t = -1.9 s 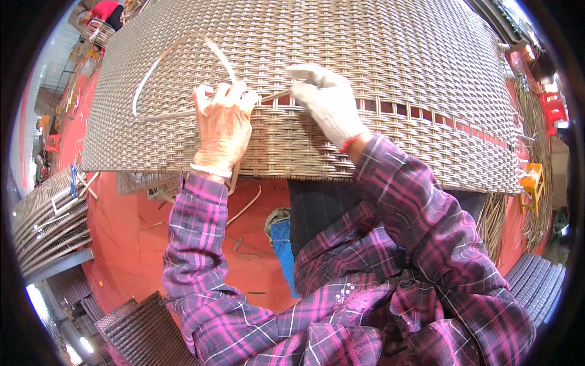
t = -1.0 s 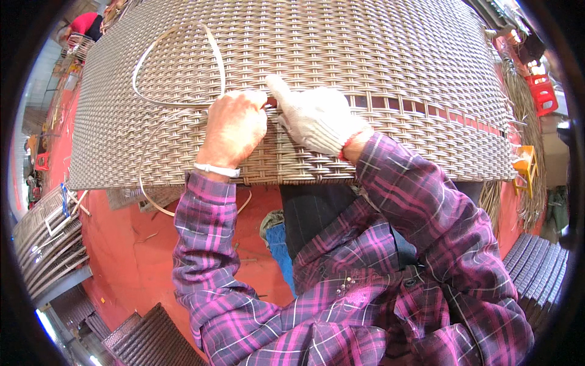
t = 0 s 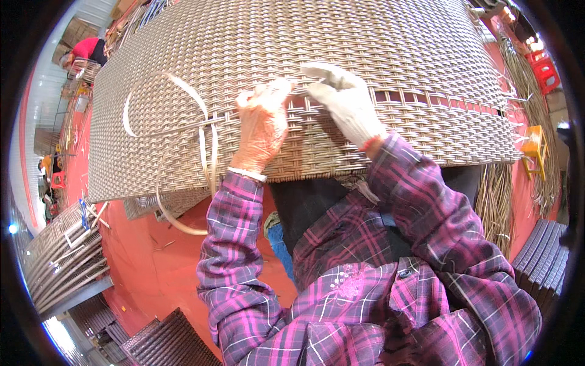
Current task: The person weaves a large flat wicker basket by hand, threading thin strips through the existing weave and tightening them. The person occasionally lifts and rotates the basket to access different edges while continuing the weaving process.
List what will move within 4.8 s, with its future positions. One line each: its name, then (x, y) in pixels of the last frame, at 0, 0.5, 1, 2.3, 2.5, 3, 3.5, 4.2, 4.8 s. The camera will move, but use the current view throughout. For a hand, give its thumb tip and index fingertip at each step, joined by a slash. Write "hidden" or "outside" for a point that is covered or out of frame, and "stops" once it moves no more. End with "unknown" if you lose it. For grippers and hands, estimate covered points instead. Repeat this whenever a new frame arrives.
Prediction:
thin beige wicker strips: (224, 117) (281, 109) (290, 103) (280, 105) (275, 108) (283, 105) (288, 98) (341, 93) (313, 98)
left hand: (284, 99)/(292, 84) (267, 114)/(268, 111) (283, 104)/(281, 105) (269, 106)/(266, 112) (269, 104)/(265, 111) (274, 107)/(271, 110) (286, 98)/(279, 104) (334, 101)/(339, 90) (305, 102)/(299, 106)
right hand: (311, 87)/(302, 71) (295, 113)/(286, 81) (291, 101)/(295, 78) (293, 102)/(290, 85) (285, 108)/(280, 82) (286, 110)/(282, 77) (288, 96)/(289, 66) (352, 93)/(344, 93) (319, 112)/(315, 72)

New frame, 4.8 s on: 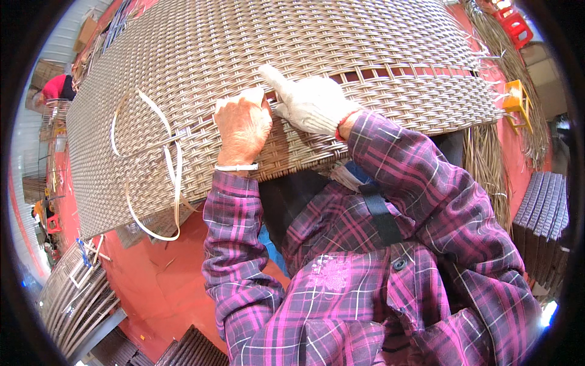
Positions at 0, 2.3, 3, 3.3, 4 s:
thin beige wicker strips: (270, 94) (311, 74) (292, 85) (300, 91) (321, 80)
left hand: (262, 100)/(258, 106) (286, 87)/(283, 72) (282, 97)/(279, 96) (292, 93)/(290, 95) (298, 85)/(297, 80)
right hand: (277, 107)/(266, 68) (336, 62)/(328, 54) (304, 100)/(305, 77) (301, 100)/(300, 61) (341, 63)/(334, 55)

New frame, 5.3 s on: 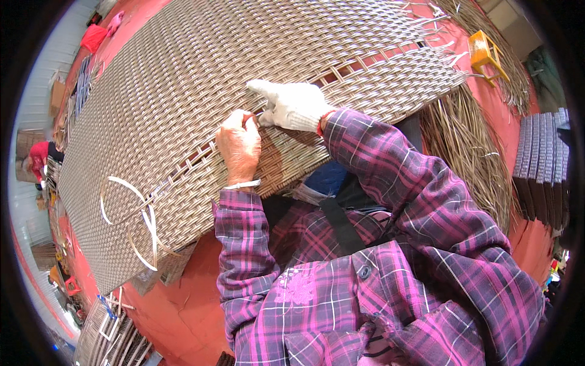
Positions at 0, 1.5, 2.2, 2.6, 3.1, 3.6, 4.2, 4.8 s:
thin beige wicker strips: (257, 113) (285, 98) (301, 88) (287, 93) (275, 104) (340, 74) (333, 74) (308, 91)
left hand: (251, 117)/(251, 117) (280, 103)/(277, 103) (295, 95)/(292, 92) (290, 103)/(287, 94) (272, 122)/(274, 95) (266, 115)/(273, 89) (295, 103)/(293, 94) (301, 99)/(299, 97)
right hand: (258, 123)/(253, 86) (288, 110)/(280, 70) (309, 82)/(303, 64) (300, 90)/(289, 85) (287, 112)/(286, 108) (408, 40)/(407, 43) (386, 52)/(374, 47) (327, 90)/(320, 80)

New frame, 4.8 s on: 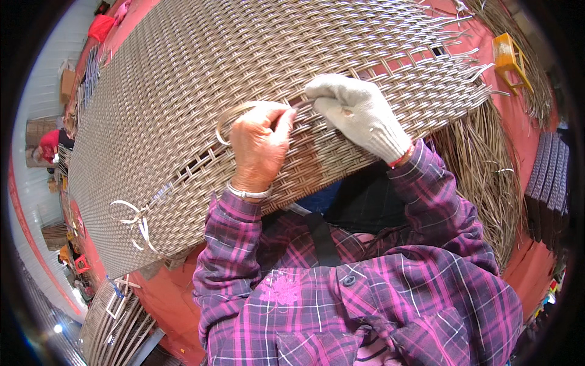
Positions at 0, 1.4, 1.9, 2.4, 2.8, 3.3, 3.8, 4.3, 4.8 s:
thin beige wicker strips: (294, 106) (295, 96) (294, 97) (297, 89) (287, 105) (293, 97) (350, 69) (350, 74) (328, 89)
left hand: (288, 113)/(286, 111) (292, 97)/(287, 106) (289, 102)/(283, 109) (294, 95)/(284, 98) (280, 110)/(277, 116) (289, 103)/(285, 108) (320, 90)/(328, 70) (340, 81)/(346, 67) (321, 92)/(315, 94)
right hand: (315, 105)/(307, 94) (302, 95)/(296, 61) (303, 91)/(295, 61) (303, 85)/(299, 76) (308, 100)/(303, 83) (301, 92)/(301, 81) (376, 52)/(371, 49) (360, 69)/(357, 67) (327, 105)/(339, 86)

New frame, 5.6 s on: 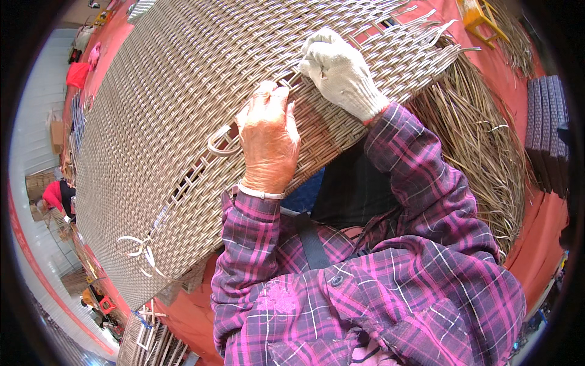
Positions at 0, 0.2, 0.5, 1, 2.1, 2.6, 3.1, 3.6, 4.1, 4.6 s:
thin beige wicker strips: (291, 78) (310, 68) (329, 54) (306, 77) (300, 77) (318, 61) (291, 96) (242, 138) (201, 176) (195, 183)
left hand: (285, 103)/(285, 89) (284, 87)/(283, 72) (320, 62)/(322, 55) (302, 76)/(296, 81) (295, 72)/(293, 79) (310, 86)/(309, 77) (236, 192)/(234, 183) (198, 221)/(194, 216) (146, 260)/(150, 260) (137, 268)/(134, 266)
right hand: (298, 64)/(305, 62) (332, 44)/(335, 44) (337, 50)/(338, 47) (306, 92)/(319, 72) (306, 76)/(317, 71) (322, 30)/(325, 34) (394, 25)/(392, 18) (395, 8)/(378, 11) (390, 13)/(376, 12) (391, 19)/(377, 12)

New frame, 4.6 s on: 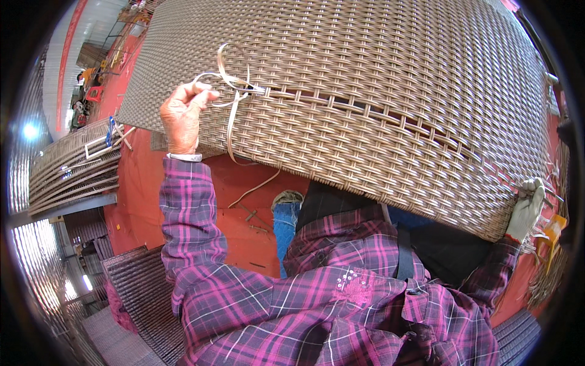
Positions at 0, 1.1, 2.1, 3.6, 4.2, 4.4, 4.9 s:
left hand: (203, 93)/(204, 87) (241, 28)/(241, 36) (195, 94)/(209, 56) (247, 88)/(252, 72) (189, 100)/(191, 97) (194, 101)/(196, 100) (191, 77)/(193, 70)

